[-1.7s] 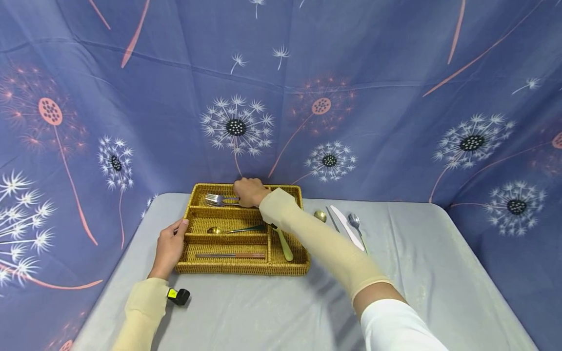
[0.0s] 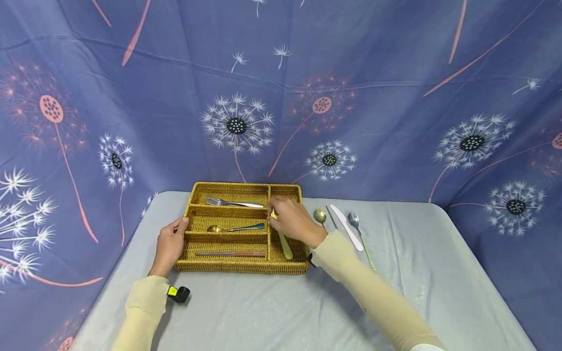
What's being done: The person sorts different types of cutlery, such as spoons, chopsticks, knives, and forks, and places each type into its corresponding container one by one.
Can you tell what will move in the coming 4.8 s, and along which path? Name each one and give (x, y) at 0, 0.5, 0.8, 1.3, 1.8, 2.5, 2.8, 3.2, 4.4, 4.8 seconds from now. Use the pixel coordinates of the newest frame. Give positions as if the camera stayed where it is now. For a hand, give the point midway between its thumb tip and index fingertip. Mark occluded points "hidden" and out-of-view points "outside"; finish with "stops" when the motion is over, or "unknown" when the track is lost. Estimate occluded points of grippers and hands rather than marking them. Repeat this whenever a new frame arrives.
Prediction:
silver spoon: (362, 237) (362, 237) (362, 237) (362, 237) (362, 237) (360, 236) (360, 237) (363, 242) (376, 265) (377, 274)
right hand: (273, 218) (302, 240) (325, 252) (365, 255) (375, 244) (372, 249) (374, 251) (378, 258) (392, 284) (397, 292)

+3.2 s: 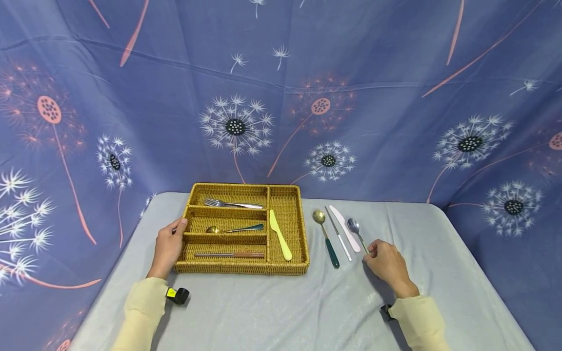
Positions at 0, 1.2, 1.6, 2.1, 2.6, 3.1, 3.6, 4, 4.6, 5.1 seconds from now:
silver spoon: (363, 243) (375, 266) (377, 273) (369, 263) (338, 241) (294, 230) (264, 225) (240, 218) (222, 219) (227, 228)
right hand: (377, 258) (392, 285) (396, 292) (387, 284) (358, 258) (313, 240) (283, 231) (264, 223) (246, 217) (247, 221)

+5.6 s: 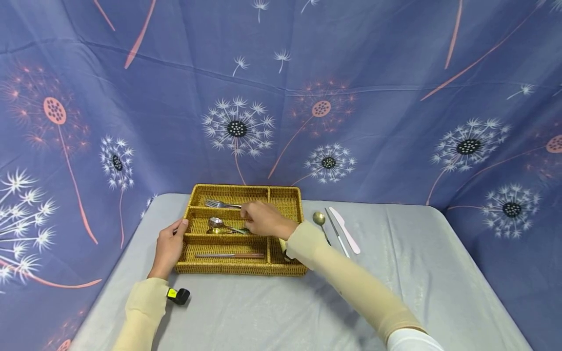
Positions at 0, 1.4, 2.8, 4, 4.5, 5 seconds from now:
pink knife: (345, 230) (345, 230) (346, 229) (348, 232) (355, 241) (363, 250)
right hand: (247, 223) (329, 257) (358, 240) (361, 249) (368, 260) (375, 271)

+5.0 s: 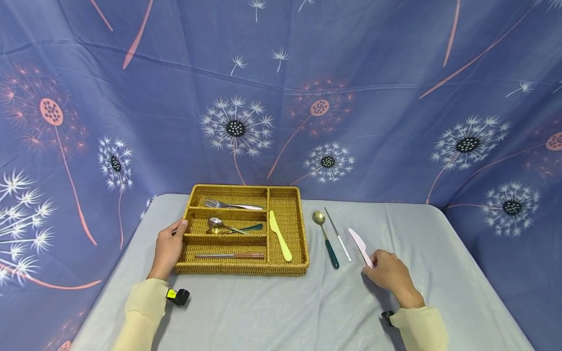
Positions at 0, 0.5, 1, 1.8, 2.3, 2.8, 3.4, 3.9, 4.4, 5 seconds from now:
pink knife: (363, 250) (368, 256) (356, 251) (297, 227) (288, 220) (289, 222) (288, 231) stops
right hand: (375, 270) (380, 279) (367, 273) (308, 247) (300, 241) (299, 241) (298, 237) (308, 244) (334, 266) (351, 258)

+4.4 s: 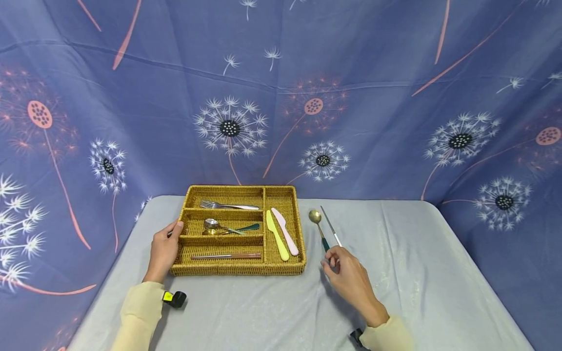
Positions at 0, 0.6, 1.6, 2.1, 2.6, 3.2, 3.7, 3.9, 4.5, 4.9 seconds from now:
white-handled metal chopstick: (334, 232) (334, 232) (334, 232) (335, 233) (340, 241) (352, 252) (359, 251) (356, 247) (314, 227) (281, 229)
right hand: (331, 264) (348, 255) (346, 243) (346, 245) (353, 258) (368, 272) (375, 270) (372, 265) (332, 240) (301, 241)

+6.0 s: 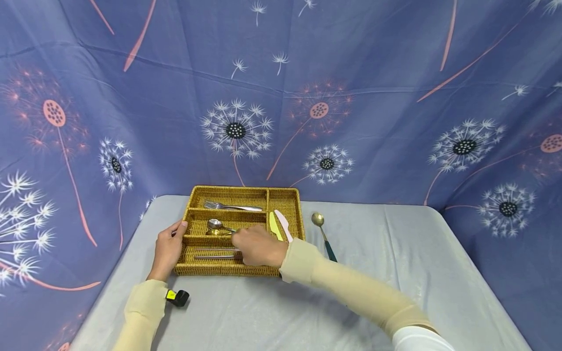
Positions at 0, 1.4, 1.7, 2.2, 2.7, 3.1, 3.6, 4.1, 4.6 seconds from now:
white-handled metal chopstick: (226, 249) (229, 261) stops
gold spoon with thick green handle: (327, 242) (327, 242) (327, 242) (327, 242) (327, 242) (329, 242) (329, 240) (331, 242) (338, 252)
right hand: (253, 254) (268, 243) (293, 240) (327, 241) (334, 241) (335, 250) (336, 253) (340, 257) (348, 267)

